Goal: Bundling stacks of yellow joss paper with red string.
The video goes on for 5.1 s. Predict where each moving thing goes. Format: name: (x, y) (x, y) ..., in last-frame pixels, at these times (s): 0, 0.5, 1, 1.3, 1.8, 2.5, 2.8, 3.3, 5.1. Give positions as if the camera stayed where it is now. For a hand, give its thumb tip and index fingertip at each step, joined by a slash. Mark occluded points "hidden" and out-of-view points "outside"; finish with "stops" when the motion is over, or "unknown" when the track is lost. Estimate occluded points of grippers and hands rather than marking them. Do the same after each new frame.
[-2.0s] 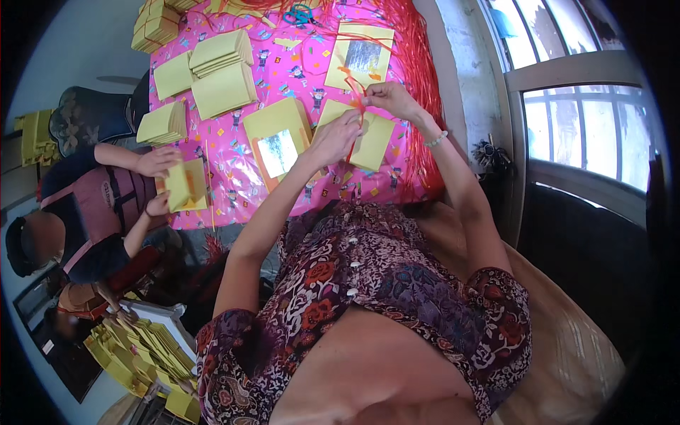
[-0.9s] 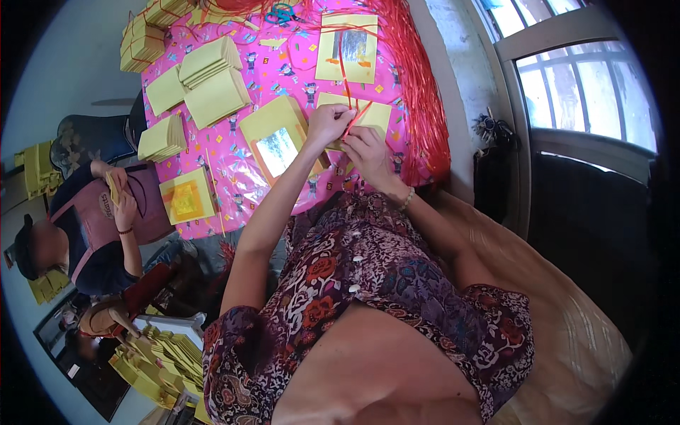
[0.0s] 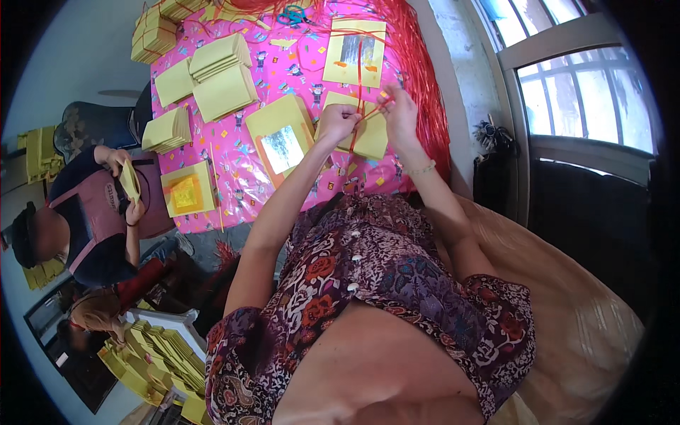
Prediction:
length of red string: (359, 113) (364, 105) (360, 109) (359, 118) (357, 123) (357, 137) (356, 133) (359, 130) (362, 136)
left hand: (359, 114)/(360, 115) (360, 115)/(361, 117) (360, 119)/(363, 117) (355, 119)/(356, 111) (354, 131)/(358, 123) (352, 146)/(352, 143) (343, 143)/(346, 141) (336, 131)/(335, 132) (320, 120)/(324, 128)
right hand: (397, 86)/(387, 84) (375, 49)/(370, 43) (367, 100)/(374, 98) (360, 112)/(369, 111) (360, 115)/(366, 112) (372, 112)/(376, 112) (377, 116)/(379, 115) (382, 121)/(386, 122) (394, 142)/(392, 148)

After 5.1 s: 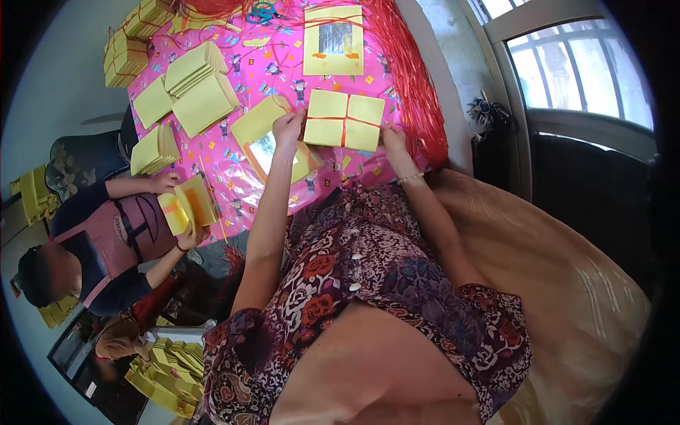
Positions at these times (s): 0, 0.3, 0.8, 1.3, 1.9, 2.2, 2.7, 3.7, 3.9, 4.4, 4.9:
stack of yellow joss paper: (343, 120) (345, 126) (345, 126) (330, 85) (327, 98) (324, 107) (326, 107) (338, 107) stops
length of red string: (345, 119) (346, 125) (345, 126) (331, 81) (327, 94) (325, 104) (333, 95) (351, 102) stops
left hand: (301, 109)/(305, 117) (303, 108)/(304, 114) (307, 103)/(309, 107) (264, 76)/(271, 73) (270, 93)/(277, 91) (270, 106)/(276, 102) (333, 97)/(333, 94) (368, 97)/(369, 96) (375, 95)/(375, 95) (371, 100)/(377, 86) (368, 97)/(368, 93)
right hand: (379, 120)/(378, 127) (381, 123)/(381, 131) (383, 119)/(383, 126) (384, 76)/(382, 77) (374, 89)/(373, 90) (370, 99)/(370, 101) (366, 101)/(366, 105) (379, 97)/(380, 96) (385, 101)/(387, 100) (379, 99)/(381, 96) (377, 101)/(378, 100)

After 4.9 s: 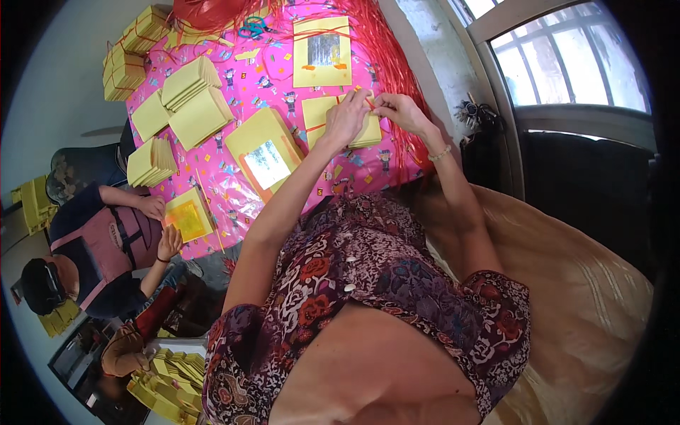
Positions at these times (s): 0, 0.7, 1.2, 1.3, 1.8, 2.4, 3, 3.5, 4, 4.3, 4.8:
stack of yellow joss paper: (341, 122) (339, 119) (340, 114) (340, 114) (340, 114) (342, 111) (344, 111) (345, 110) (344, 104) stops
length of red string: (353, 114) (350, 116) (354, 108) (355, 108) (356, 107) (361, 105) (352, 109) (351, 107) (353, 98) (355, 100) (362, 96)
left hand: (368, 109)/(368, 105) (363, 108)/(362, 114) (363, 108)/(363, 100) (361, 106)/(361, 95) (359, 102)/(352, 100) (350, 104)/(351, 102) (345, 111)/(344, 113) (341, 106)/(340, 106) (342, 98)/(342, 104) (355, 88)/(351, 90) (364, 83)/(367, 90)
right hand: (378, 112)/(378, 111) (376, 107)/(373, 102) (374, 104)/(373, 101) (374, 103)/(373, 101) (374, 102)/(374, 100) (384, 101)/(385, 98) (386, 102)/(390, 98) (389, 101)/(394, 100) (386, 83)/(392, 90) (376, 90)/(375, 82) (375, 87)/(374, 81)

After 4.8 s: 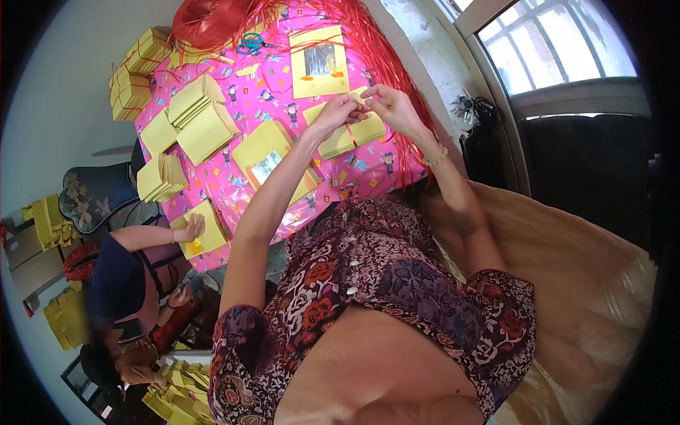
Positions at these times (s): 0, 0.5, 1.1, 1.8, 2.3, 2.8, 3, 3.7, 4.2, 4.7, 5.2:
left hand: (357, 100)/(361, 107) (367, 109)/(365, 106) (364, 112)/(360, 107) (371, 113)/(369, 99) (367, 108)/(363, 93) (366, 107)/(366, 93) (368, 110)/(366, 94) (371, 108)/(365, 95) (352, 116)/(354, 104) (340, 114)/(339, 107) (320, 125)/(315, 117)
right hand: (367, 103)/(367, 98) (385, 103)/(393, 99) (383, 102)/(389, 101) (382, 97)/(396, 99) (373, 110)/(379, 113) (372, 111)/(381, 111) (373, 112)/(379, 113) (375, 104)/(374, 111) (386, 102)/(388, 112) (391, 96)/(395, 102) (377, 101)/(370, 103)

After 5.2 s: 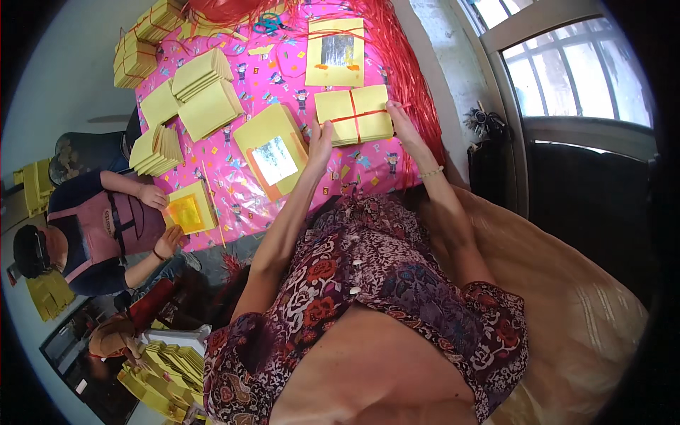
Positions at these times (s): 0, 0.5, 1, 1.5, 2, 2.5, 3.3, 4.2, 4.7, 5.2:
stack of yellow joss paper: (354, 115) (353, 114) (354, 115) (354, 118) (356, 121) (355, 129) (348, 132) stops
length of red string: (355, 116) (354, 113) (355, 116) (354, 119) (361, 117) (358, 127) (349, 132) stops
left hand: (328, 119)/(323, 110) (331, 122)/(323, 120) (332, 129)/(322, 128) (330, 132)/(324, 129) (335, 127)/(308, 133) (327, 112)/(306, 121) (320, 115)/(297, 119) (309, 113)/(301, 116) (307, 115)/(303, 113) (320, 120)/(316, 123)
right hand: (388, 103)/(380, 103) (374, 97)/(381, 86) (332, 121)/(333, 114) (329, 116)/(330, 109) (349, 98)/(361, 95) (352, 95)/(349, 89) (359, 95)/(355, 92) (344, 94)/(341, 89) (345, 96)/(340, 92) (352, 121)/(359, 112)

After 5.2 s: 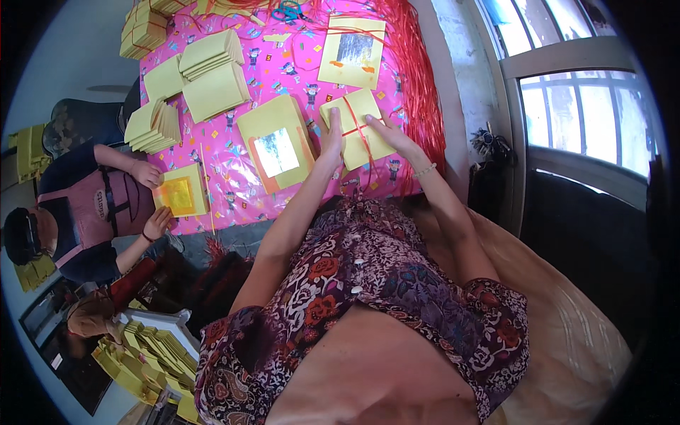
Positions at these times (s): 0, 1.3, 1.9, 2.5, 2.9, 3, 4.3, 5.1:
stack of yellow joss paper: (358, 129) (346, 119) (347, 122) (347, 126) (347, 127) (347, 127) (345, 123) (326, 99)
length of red string: (359, 127) (347, 118) (349, 122) (347, 126) (348, 127) (348, 127) (346, 123) (326, 99)
left hand: (333, 109)/(326, 112) (331, 124)/(313, 109) (334, 107)/(315, 92) (330, 104)/(316, 92) (331, 99)/(313, 93) (333, 101)/(316, 94) (303, 115)/(318, 107) (282, 99)/(311, 87)
right hand: (365, 116)/(371, 107) (368, 112)/(369, 98) (373, 89)/(365, 80) (378, 92)/(362, 87) (363, 89)/(356, 88) (362, 90)/(356, 87) unknown

